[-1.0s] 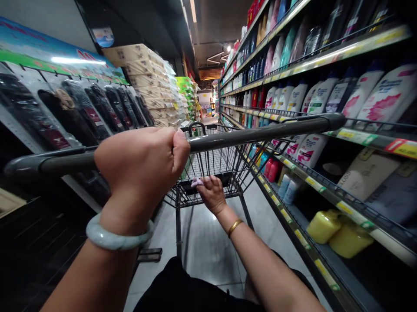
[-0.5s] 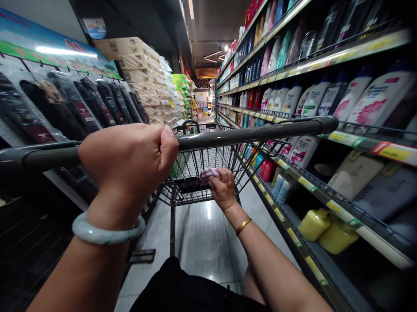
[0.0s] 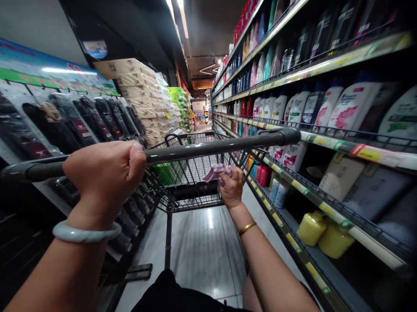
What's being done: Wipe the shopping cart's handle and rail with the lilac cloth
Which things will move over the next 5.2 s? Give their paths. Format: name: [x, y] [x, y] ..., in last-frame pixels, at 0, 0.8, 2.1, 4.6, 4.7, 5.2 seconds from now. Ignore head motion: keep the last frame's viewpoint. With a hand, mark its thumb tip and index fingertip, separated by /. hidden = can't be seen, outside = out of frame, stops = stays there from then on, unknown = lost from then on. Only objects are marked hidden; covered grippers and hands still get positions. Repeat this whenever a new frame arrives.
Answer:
black wire shopping cart: [194, 172] [209, 172] [204, 167] [178, 186] [179, 183] [190, 164]
lilac cloth: [217, 172] [235, 158] [236, 171] hidden [231, 169] [210, 162]
left hand: [138, 150]/[128, 167] [240, 131]/[224, 145] [203, 137]/[195, 151] [163, 146]/[164, 163] unknown
right hand: [221, 177]/[217, 174] [228, 166]/[225, 161] [243, 162]/[244, 162] unknown

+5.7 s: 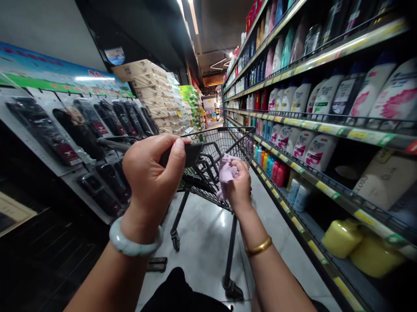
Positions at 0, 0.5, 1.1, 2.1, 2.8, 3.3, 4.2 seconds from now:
black wire shopping cart: [210, 165] [219, 165] [218, 164] [215, 176] [211, 171] [211, 173] [208, 173]
lilac cloth: [227, 173] [226, 178] [198, 179] [184, 199] [194, 200] [196, 203] [212, 188]
left hand: [184, 143]/[191, 146] [175, 148]/[184, 144] [143, 150]/[153, 145] [146, 174]/[155, 159] [181, 174]/[159, 178] [179, 172]/[161, 179] [178, 172]/[161, 177]
right hand: [224, 172]/[225, 168] [225, 174]/[225, 170] [207, 183]/[207, 179] [188, 204]/[186, 197] [195, 205]/[193, 198] [194, 204]/[192, 199] [217, 189]/[215, 185]

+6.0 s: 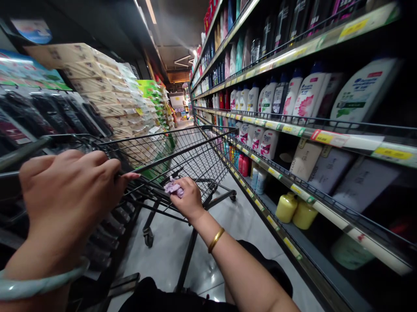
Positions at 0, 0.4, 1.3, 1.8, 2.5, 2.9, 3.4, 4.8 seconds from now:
black wire shopping cart: [177, 165] [171, 166] [144, 173] [138, 181] [124, 196] [128, 201] [126, 204] [129, 217]
lilac cloth: [173, 188] [172, 192] [148, 195] [134, 201] [132, 223] [104, 222] [83, 224] [50, 222]
right hand: [172, 194]/[170, 186] [172, 198]/[169, 191] [147, 199]/[142, 192] [129, 201]/[121, 195] [131, 224]/[122, 214] [99, 232]/[87, 222] [88, 233]/[83, 223] [52, 241]/[51, 233]

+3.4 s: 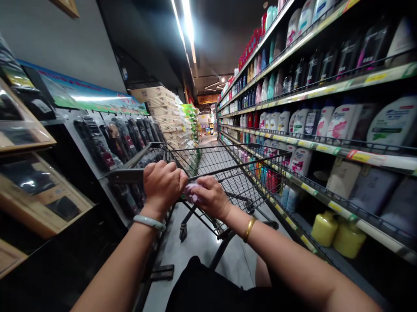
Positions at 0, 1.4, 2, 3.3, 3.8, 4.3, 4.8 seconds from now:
black wire shopping cart: [218, 182] [219, 190] [220, 190] [222, 179] [214, 176] [210, 178] [215, 176]
lilac cloth: [192, 192] [180, 187] [187, 193] [206, 207] [202, 189] [206, 174] [202, 187]
left hand: [183, 170]/[177, 183] [174, 172]/[169, 182] [188, 172]/[183, 179] [193, 177]/[191, 178] [192, 177]/[191, 179] [191, 178]/[191, 178] [191, 177]/[192, 174]
right hand: [194, 197]/[192, 191] [181, 196]/[179, 192] [184, 208]/[181, 207] [194, 222]/[193, 223] [202, 196]/[199, 192] [205, 177]/[202, 175] [203, 194]/[199, 192]

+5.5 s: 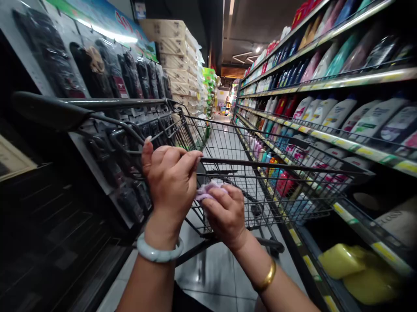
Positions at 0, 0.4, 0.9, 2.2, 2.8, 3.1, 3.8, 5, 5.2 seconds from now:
black wire shopping cart: [238, 176] [239, 175] [241, 175] [241, 171] [244, 170] [242, 171] [231, 178] [198, 183] [199, 184]
lilac cloth: [210, 191] [219, 197] [214, 213] [216, 220] [209, 210] [212, 209] [241, 177] [249, 164] [225, 149]
left hand: [197, 160]/[202, 156] [197, 159]/[203, 159] [198, 160]/[201, 153] [191, 157]/[191, 151] [191, 156]/[190, 151] [193, 158]/[191, 152] [212, 162]/[217, 154] [198, 166]/[200, 162] [196, 164]/[198, 156]
right hand: [204, 203]/[201, 203] [202, 214]/[199, 215] [195, 227]/[195, 229] [190, 232]/[194, 233] [203, 217]/[206, 218] [205, 214]/[206, 215] [241, 184]/[235, 172] [227, 155]/[225, 157] [225, 153]/[221, 154]

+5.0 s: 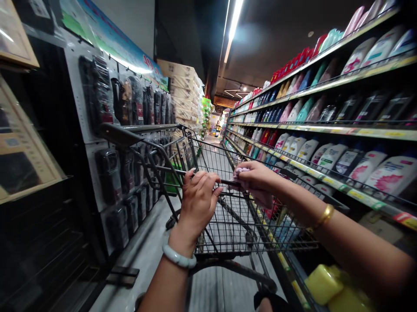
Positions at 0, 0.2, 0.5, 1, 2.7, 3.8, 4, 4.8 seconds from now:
black wire shopping cart: [218, 199] [218, 201] [219, 201] [222, 205] [225, 207] [229, 209] [231, 208] [231, 204]
lilac cloth: [254, 186] [236, 173] [220, 172] [230, 177] [248, 194] [274, 206] [263, 197] [272, 192]
left hand: [219, 186]/[220, 183] [216, 185]/[218, 178] [209, 179]/[210, 174] [205, 180]/[209, 169] [233, 189]/[230, 170] [231, 192]/[236, 183] stops
right hand: [237, 179]/[235, 179] [236, 177]/[232, 178] [220, 175]/[216, 172] [229, 179]/[221, 178] [224, 188]/[227, 191] [252, 228]/[241, 230] [254, 216]/[243, 213] [263, 188]/[260, 187]

